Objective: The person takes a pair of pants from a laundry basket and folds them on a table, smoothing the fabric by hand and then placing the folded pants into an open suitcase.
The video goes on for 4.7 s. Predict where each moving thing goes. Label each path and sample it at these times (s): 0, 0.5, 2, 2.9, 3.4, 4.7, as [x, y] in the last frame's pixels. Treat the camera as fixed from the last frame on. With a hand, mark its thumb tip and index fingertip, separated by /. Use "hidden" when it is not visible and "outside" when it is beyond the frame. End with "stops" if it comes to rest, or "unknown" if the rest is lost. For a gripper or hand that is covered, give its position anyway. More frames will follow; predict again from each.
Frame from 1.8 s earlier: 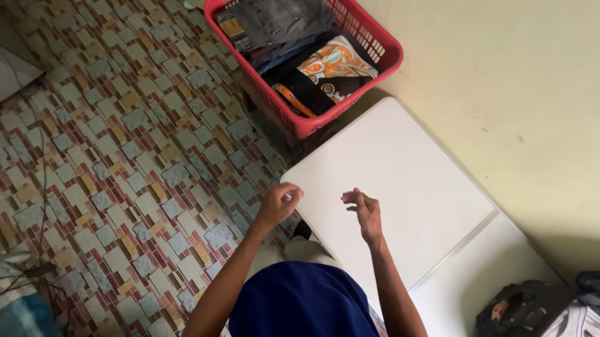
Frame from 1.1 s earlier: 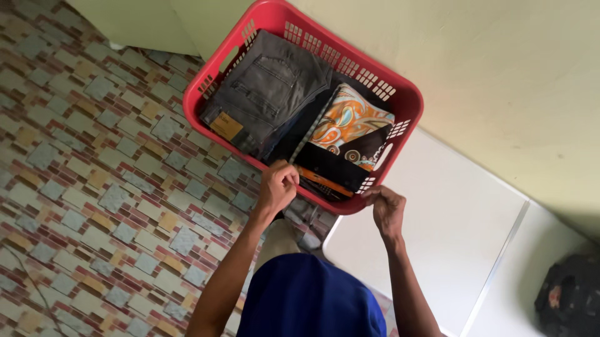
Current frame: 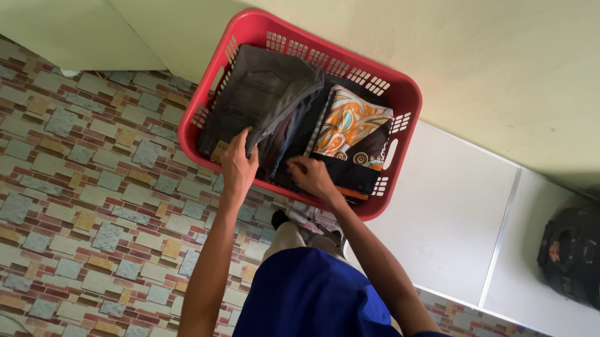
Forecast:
brown pants: [272, 150] hidden [401, 217] [464, 253] [419, 232] [457, 235]
folded gray jeans: [261, 98] [259, 103] [279, 128] stops
left hand: [255, 145]/[249, 127] [264, 160]/[260, 131] [401, 205]/[387, 188] [431, 235]/[425, 226] [377, 226]/[365, 222] [428, 261]/[420, 244]
right hand: [292, 167]/[290, 162] [274, 149]/[275, 149] [444, 230]/[426, 207] [525, 260]/[487, 244] [462, 257]/[447, 249] [529, 258]/[530, 251]

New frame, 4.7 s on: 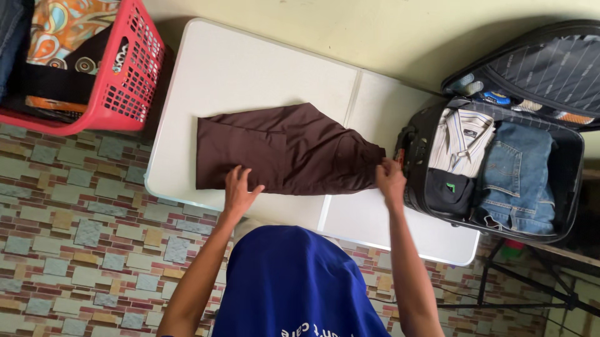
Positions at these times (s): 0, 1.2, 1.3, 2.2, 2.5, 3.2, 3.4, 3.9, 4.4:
brown pants: [286, 153] [269, 152] [266, 152] [257, 154] [251, 152] [267, 154] [274, 151] [268, 152] [274, 172]
left hand: [260, 186]/[248, 169] [154, 157]/[153, 158] [139, 160]/[142, 163] [218, 165]/[216, 153] [118, 163]/[119, 167] [182, 173]/[176, 175] [187, 176]/[169, 180] [171, 158]/[165, 168] [185, 185]/[168, 188]
right hand: [380, 167]/[385, 159] [277, 169]/[286, 161] [277, 168]/[288, 162] [235, 153]/[236, 164] [267, 169]/[273, 168] [344, 183]/[342, 186] [363, 186]/[368, 194] [357, 183]/[362, 187] [360, 215]/[373, 224]

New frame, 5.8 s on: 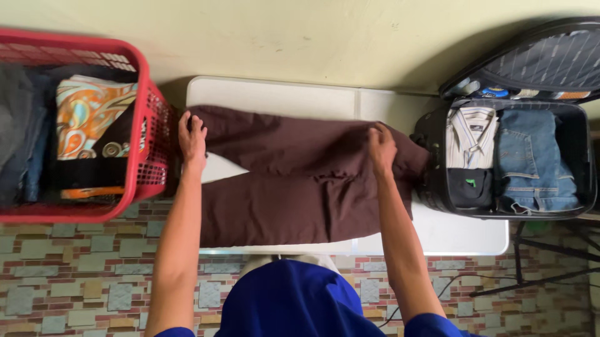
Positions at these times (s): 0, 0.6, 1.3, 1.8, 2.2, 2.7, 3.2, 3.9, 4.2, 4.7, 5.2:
brown pants: [309, 176] [300, 175] [300, 175] [299, 170] [291, 173] [295, 173] [291, 173] [292, 174] [290, 176] [288, 169] [288, 169]
left hand: [194, 118]/[191, 114] [214, 207]/[192, 197] [200, 207]/[189, 196] [212, 170]/[202, 150] [202, 158]/[186, 144] [190, 163]/[189, 160] [207, 168]/[192, 160] [189, 161]/[183, 144] [219, 165]/[208, 148] [211, 169]/[206, 158] [174, 222]/[179, 224]
right hand: [374, 129]/[379, 127] [349, 190]/[365, 176] [330, 197]/[341, 182] [300, 207]/[304, 188] [299, 204]/[303, 191] [300, 201]/[304, 189] [301, 204]/[305, 190] [300, 204]/[304, 190] [300, 203]/[305, 184] [298, 207]/[306, 184] [269, 203]/[270, 188]

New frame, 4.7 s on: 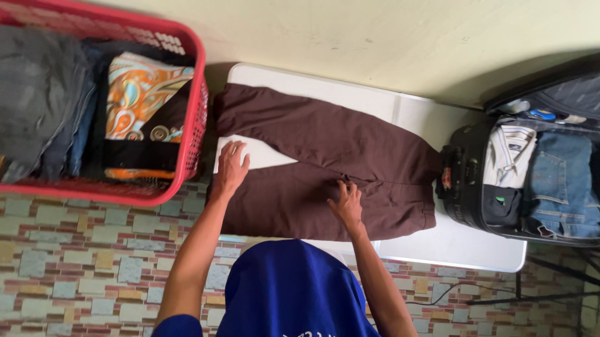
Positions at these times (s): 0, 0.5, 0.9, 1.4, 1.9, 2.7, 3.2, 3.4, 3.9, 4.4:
brown pants: [323, 166] [323, 166] [316, 161] [308, 172] [339, 176] [355, 173] [359, 175] [357, 175] [355, 175] [352, 174]
left hand: [247, 156]/[244, 145] [204, 205]/[206, 207] [197, 206]/[194, 210] [202, 215]/[205, 201] [277, 218]/[282, 210] [355, 221]/[351, 217] [319, 212]/[323, 202] [314, 205]/[315, 197] [317, 216]/[311, 198] [316, 210]/[311, 202]
right hand: [329, 202]/[339, 181] [302, 196]/[305, 181] [271, 223]/[266, 207] [258, 211]/[262, 204] [290, 216]/[284, 213] [376, 222]/[371, 216] [394, 207]/[393, 199] [390, 212]/[390, 209] [376, 232]/[386, 223] [380, 223]/[392, 210]

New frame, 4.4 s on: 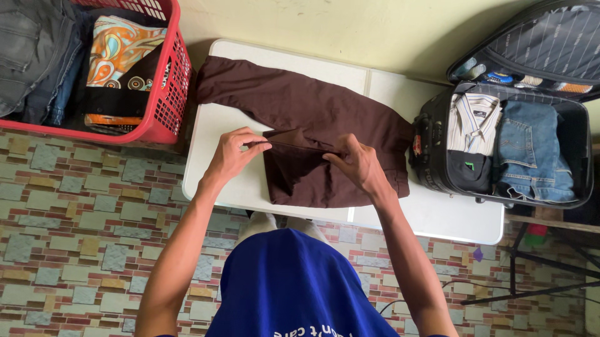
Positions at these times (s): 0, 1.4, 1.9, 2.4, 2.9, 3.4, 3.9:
brown pants: [314, 131] [314, 134] [300, 137] [300, 139] [301, 134] [303, 133] [317, 128]
left hand: [269, 147]/[265, 142] [221, 153]/[225, 157] [173, 164]/[175, 166] [161, 172]/[165, 173] [163, 177]/[166, 178] [161, 174]/[164, 175] [211, 151]/[212, 148]
right hand: [326, 157]/[337, 146] [286, 177]/[289, 164] [275, 187]/[276, 171] [266, 177]/[267, 170] [274, 171]/[273, 168] [274, 167]/[274, 161] [305, 165]/[306, 164]

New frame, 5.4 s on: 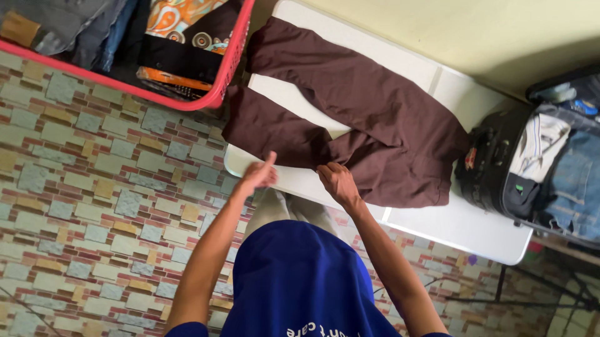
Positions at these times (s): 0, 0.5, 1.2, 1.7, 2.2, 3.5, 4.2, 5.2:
brown pants: [356, 122] [365, 128] [360, 131] [376, 133] [358, 136] [357, 129] [350, 129] [344, 128]
left hand: [272, 155]/[273, 174] [317, 168]/[318, 174] [318, 166]/[315, 174] [293, 156]/[296, 161] [282, 159]/[287, 172] [272, 155]/[271, 155] [272, 168]/[267, 167] [200, 159]/[191, 159]
right hand: [319, 172]/[320, 169] [332, 178]/[333, 173] [450, 182]/[457, 181] [487, 180]/[480, 181] [460, 197]/[463, 203] [458, 201]/[452, 208] [391, 180]/[394, 171] [360, 176]/[391, 158]

